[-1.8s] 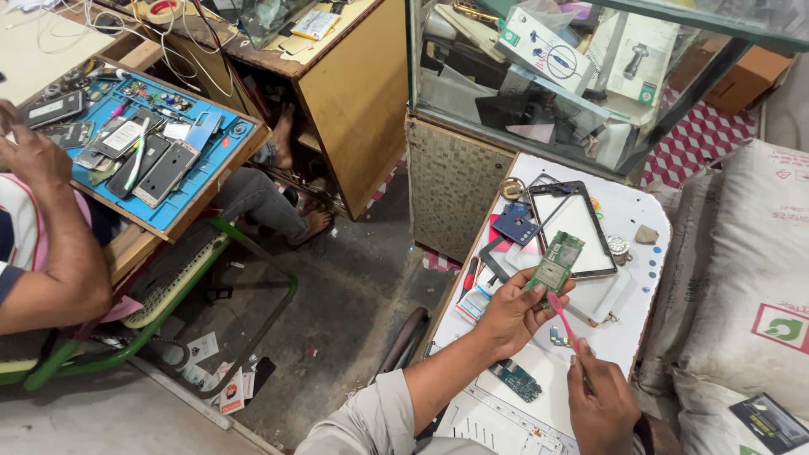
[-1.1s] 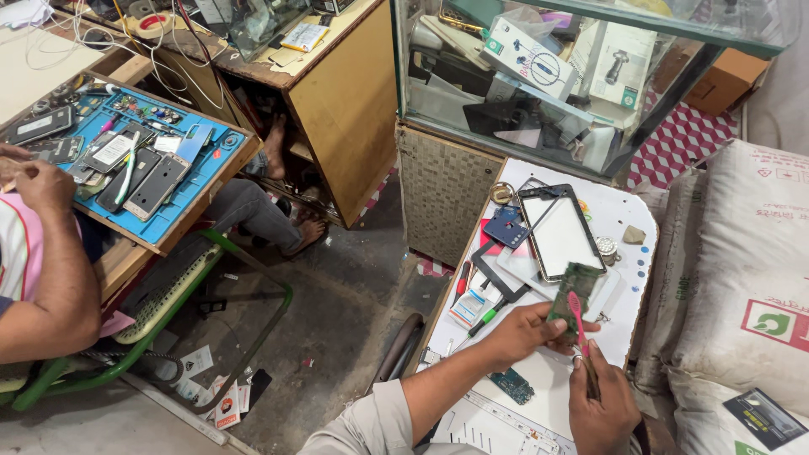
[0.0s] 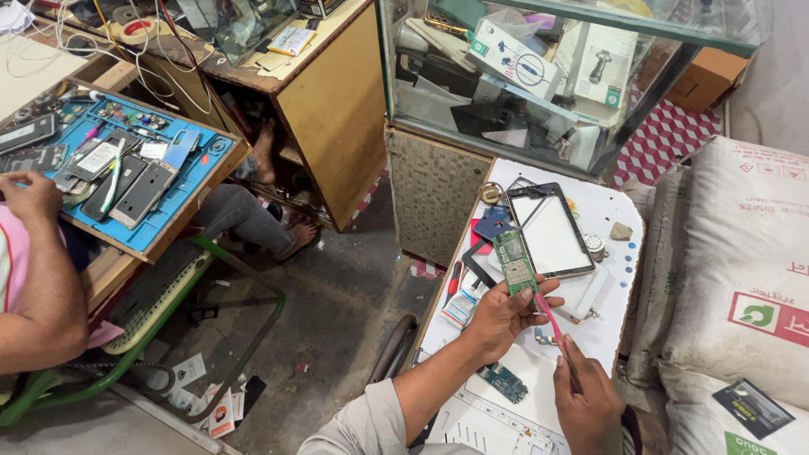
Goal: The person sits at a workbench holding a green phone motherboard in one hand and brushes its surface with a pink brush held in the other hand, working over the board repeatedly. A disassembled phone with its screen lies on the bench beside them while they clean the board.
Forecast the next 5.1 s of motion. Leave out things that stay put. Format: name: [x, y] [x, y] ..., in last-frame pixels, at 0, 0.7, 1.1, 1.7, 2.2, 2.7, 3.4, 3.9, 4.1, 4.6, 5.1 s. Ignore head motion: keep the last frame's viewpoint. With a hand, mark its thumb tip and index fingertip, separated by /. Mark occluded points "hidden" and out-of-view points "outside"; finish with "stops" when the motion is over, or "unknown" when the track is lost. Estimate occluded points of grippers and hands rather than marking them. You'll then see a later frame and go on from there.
green phone motherboard: [516, 265] [527, 267] [554, 274] [528, 265] [516, 286] [496, 279] [532, 301] stops
pink toothbrush: [556, 330] [567, 328] [590, 329] [569, 323] [561, 334] [538, 327] [544, 330] [547, 326] [542, 325] [555, 326] [554, 327]
left hand: [527, 289]/[541, 278] [539, 292]/[555, 282] [567, 300]/[583, 294] [541, 288]/[560, 278] [521, 306]/[543, 302] [500, 303]/[521, 301] [524, 321]/[544, 321] [526, 309]/[540, 317] [518, 305]/[533, 320] [518, 304]/[530, 325] [520, 305]/[531, 327]
right hand: [560, 360]/[569, 335] [565, 360]/[576, 335] [589, 360]/[603, 335] [569, 354]/[582, 331] [563, 364]/[571, 346] [542, 357]/[551, 339] [546, 357]/[555, 339] [546, 351]/[550, 333] [543, 352]/[551, 331] [552, 350]/[557, 337] [554, 354]/[562, 337]

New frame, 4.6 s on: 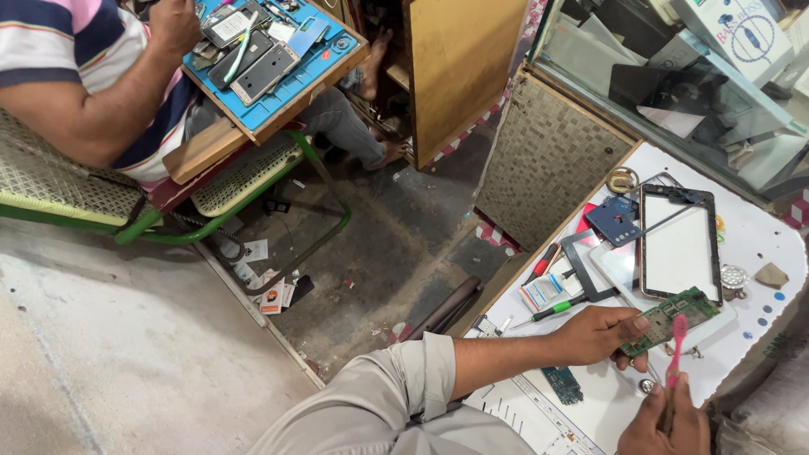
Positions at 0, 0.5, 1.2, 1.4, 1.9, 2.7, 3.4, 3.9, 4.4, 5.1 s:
green phone motherboard: [667, 321] [670, 324] [660, 316] [660, 315] [646, 299] [689, 338] [708, 363] [721, 350] stops
pink toothbrush: [674, 360] [676, 363] [664, 354] [645, 350] [633, 336] [726, 374] [712, 388] [703, 375] [718, 375] [714, 377]
left hand: [644, 320]/[644, 349] [647, 323]/[645, 352] [638, 314]/[641, 344] [637, 312]/[639, 340] [623, 298]/[627, 326] [667, 319]/[681, 333] [680, 339]/[681, 366] [693, 325]/[705, 350] [692, 323]/[704, 349] [697, 330]/[701, 354]
right hand: [658, 386]/[671, 375] [661, 393]/[683, 378] [644, 385]/[665, 374] [640, 386]/[659, 372] [628, 368]/[644, 356] [708, 402]/[727, 390] [710, 415]/[727, 405] [707, 405]/[725, 393] [712, 400]/[730, 391] [706, 405]/[728, 390]

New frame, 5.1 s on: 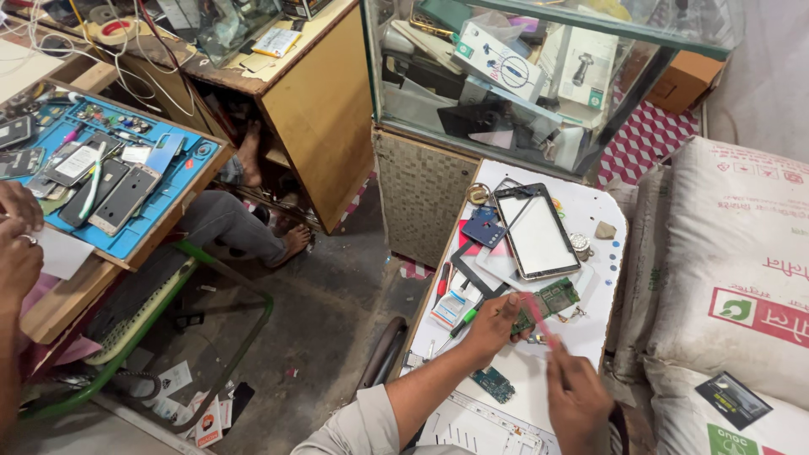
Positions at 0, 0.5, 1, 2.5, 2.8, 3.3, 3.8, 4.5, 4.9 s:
green phone motherboard: [545, 303] [539, 305] [537, 306] [536, 301] [534, 300] [530, 300] [536, 301] [532, 302] [528, 296]
left hand: [515, 292]/[536, 313] [510, 295]/[534, 309] [509, 291]/[530, 317] [503, 288]/[529, 308] [502, 289]/[526, 307] [503, 292]/[522, 315] [514, 292]/[532, 314] [511, 297]/[538, 298] [512, 300]/[533, 292]

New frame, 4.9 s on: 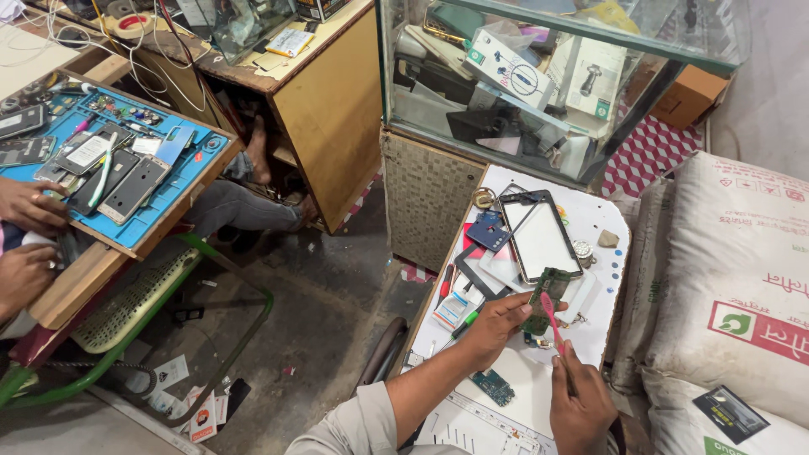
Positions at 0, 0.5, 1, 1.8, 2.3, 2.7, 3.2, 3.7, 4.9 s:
green phone motherboard: [545, 302] [538, 298] [525, 297] [532, 298] [531, 296] [531, 298] [533, 300] [535, 304] [551, 256]
pink toothbrush: [556, 330] [558, 329] [542, 326] [554, 323] [555, 324] [555, 325] [538, 332] [562, 328] [567, 278]
left hand: [528, 305]/[550, 298] [533, 314]/[543, 290] [513, 289]/[534, 286] [490, 275]/[531, 269] [498, 278]/[525, 279] [504, 282]/[532, 277] [504, 280]/[537, 278] [514, 289]/[545, 285] [523, 238]/[556, 248]
right hand: [557, 362]/[570, 342] [557, 360]/[570, 340] [545, 359]/[556, 338] [552, 357]/[562, 337] [551, 358]/[563, 337] [554, 358]/[566, 337] [545, 363]/[555, 341] [559, 360]/[571, 338] [564, 298]/[571, 282]

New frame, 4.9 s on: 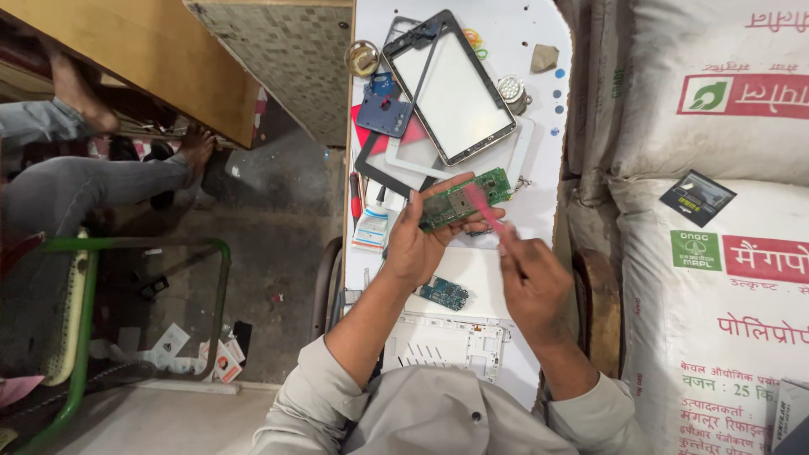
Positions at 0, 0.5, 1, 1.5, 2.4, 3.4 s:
pink toothbrush: [494, 222] [492, 223] [465, 226] [461, 225] [470, 216] [548, 240]
left hand: [408, 191]/[469, 176] [407, 197]/[460, 177] [391, 199]/[455, 178] [399, 188]/[465, 176] [411, 181]/[454, 169] [402, 185]/[450, 174]
right hand: [497, 250]/[500, 232] [492, 250]/[496, 227] [475, 253]/[475, 232] [473, 249]/[475, 224] [474, 246]/[479, 223] [517, 270]/[486, 261]

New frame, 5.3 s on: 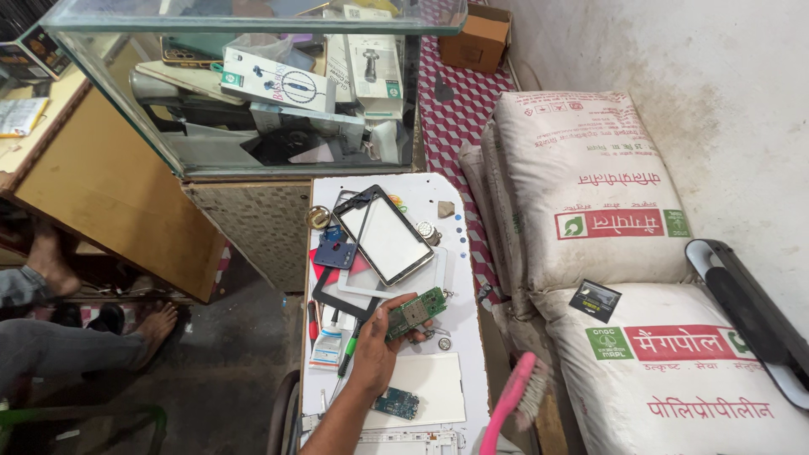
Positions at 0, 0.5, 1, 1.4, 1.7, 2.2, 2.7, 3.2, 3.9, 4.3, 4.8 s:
green phone motherboard: [415, 312] [415, 314] [412, 315] [410, 321] [404, 322] [416, 318] [419, 311] [419, 293] [404, 308] [402, 307] [399, 302]
pink toothbrush: hidden hidden [474, 419] [441, 372] [445, 334] [436, 332] [403, 341] [429, 306] [405, 323] [427, 304] [415, 312]
left hand: [376, 306]/[414, 299] [376, 307]/[413, 301] [374, 306]/[413, 301] [372, 315]/[409, 306] [362, 319]/[392, 315] [386, 316]/[405, 309] [375, 317]/[406, 313] [380, 297]/[404, 299] [364, 310]/[391, 304] stops

